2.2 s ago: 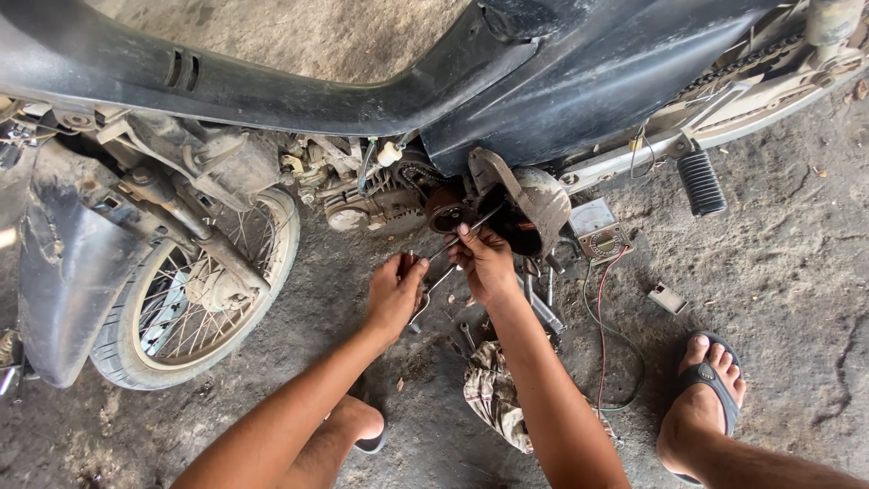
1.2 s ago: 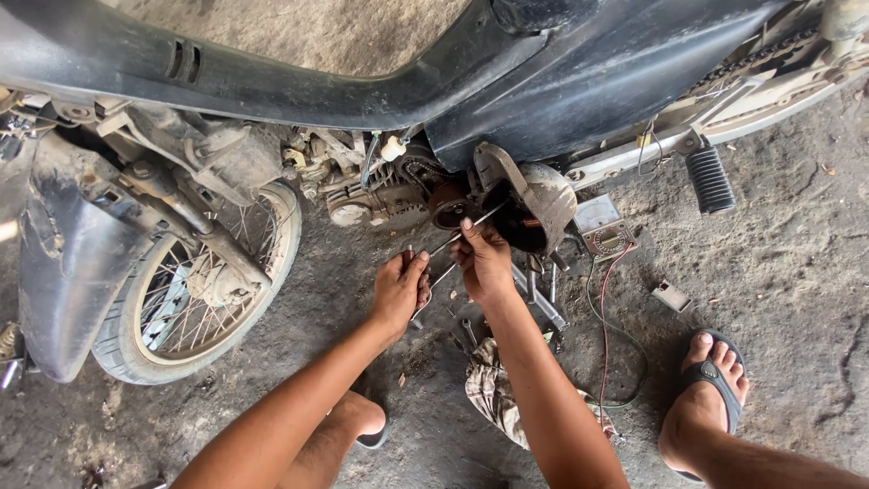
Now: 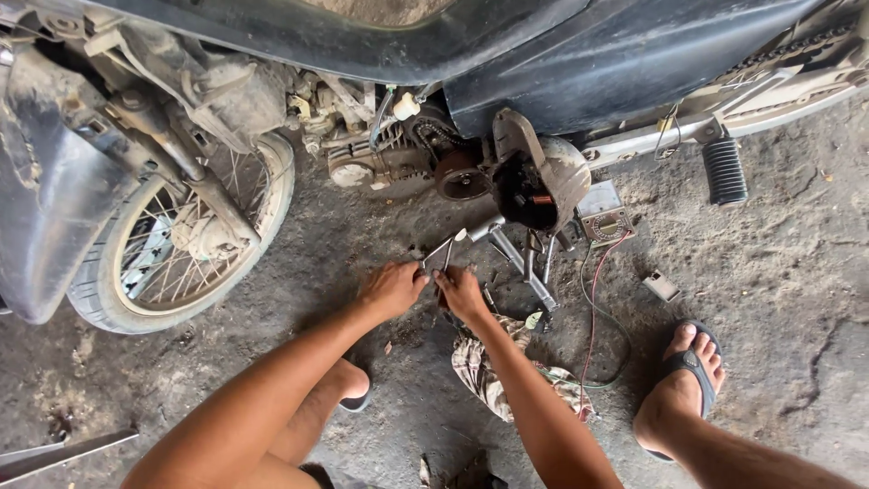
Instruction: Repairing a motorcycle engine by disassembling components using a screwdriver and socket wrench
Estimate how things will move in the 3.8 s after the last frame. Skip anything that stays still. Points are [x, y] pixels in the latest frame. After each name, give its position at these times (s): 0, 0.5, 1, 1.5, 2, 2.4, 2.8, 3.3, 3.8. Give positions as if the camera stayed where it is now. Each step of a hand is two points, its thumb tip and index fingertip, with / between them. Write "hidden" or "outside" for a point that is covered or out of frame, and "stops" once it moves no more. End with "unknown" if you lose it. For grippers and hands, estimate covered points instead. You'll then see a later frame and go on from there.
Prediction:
red-handled screwdriver: [414, 276] [426, 244] [432, 244] [433, 244] [433, 240] [428, 235] [424, 230] [426, 233] [425, 315]
slim metal wrench: [445, 266] [453, 231] [465, 225] [467, 224] [467, 221] [467, 221] [465, 220] [465, 221] [470, 273]
left hand: [422, 278]/[413, 283] [431, 257]/[419, 259] [444, 254]/[434, 252] [443, 255]/[437, 261] [440, 252]/[434, 252] [440, 242]/[431, 249] [442, 234]/[434, 248] [443, 236]/[440, 252] [445, 297]/[437, 287]
right hand: [429, 273]/[435, 288] [478, 207]/[463, 226] [494, 199]/[511, 188] [497, 198]/[519, 184] [496, 198]/[515, 185] [508, 192]/[503, 192] [493, 194]/[493, 205] [484, 194]/[479, 209] [463, 283]/[474, 296]

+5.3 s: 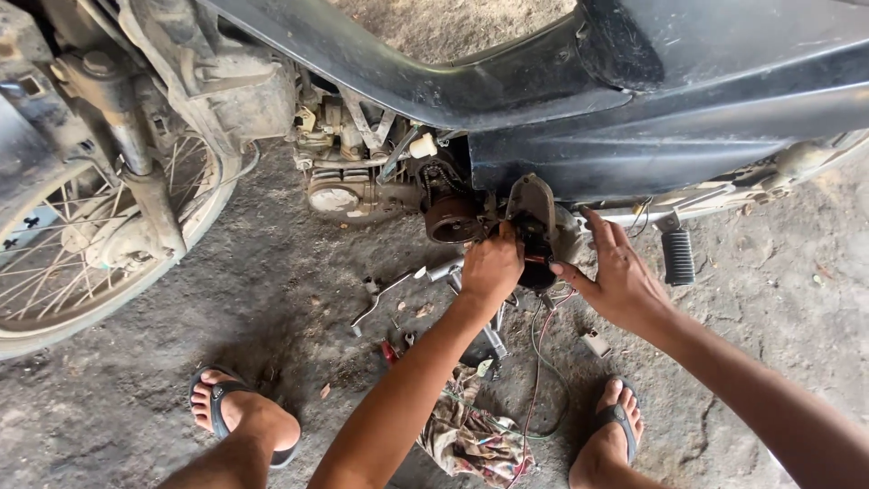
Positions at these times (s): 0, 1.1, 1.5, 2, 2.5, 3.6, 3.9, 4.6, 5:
left hand: [514, 249]/[507, 233] [517, 241]/[511, 242] [517, 243]/[514, 248] [518, 242]/[514, 247] [511, 256]/[522, 264] [518, 263]/[528, 269] [493, 281]/[499, 280] [493, 274]/[498, 272] [515, 262]/[514, 262]
right hand: [558, 261]/[589, 210] [564, 266]/[580, 206] [563, 265]/[581, 205] [564, 268]/[574, 216] [562, 262]/[581, 208] [532, 276]/[545, 256] [528, 275]/[543, 248] [530, 275]/[532, 251] [530, 274]/[527, 250]

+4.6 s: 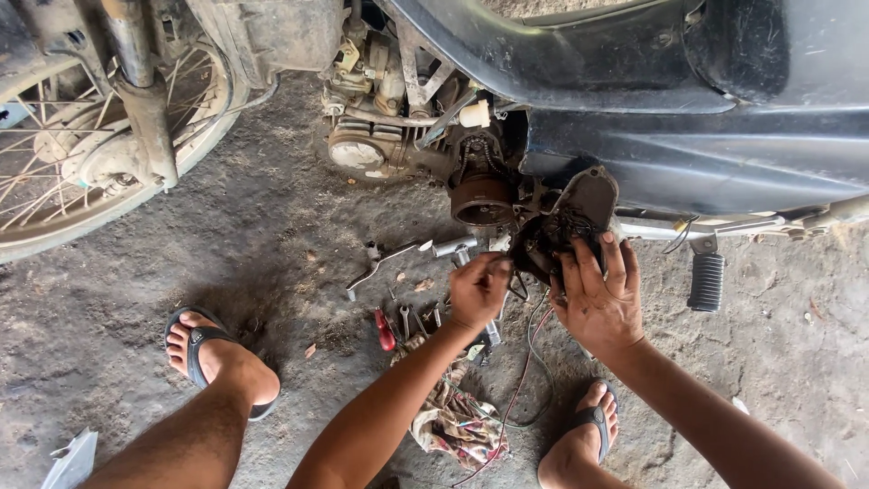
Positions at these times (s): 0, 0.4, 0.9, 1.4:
left hand: [507, 262]/[512, 260] [543, 255]/[539, 254] [558, 263]/[553, 266] [543, 251]/[542, 266]

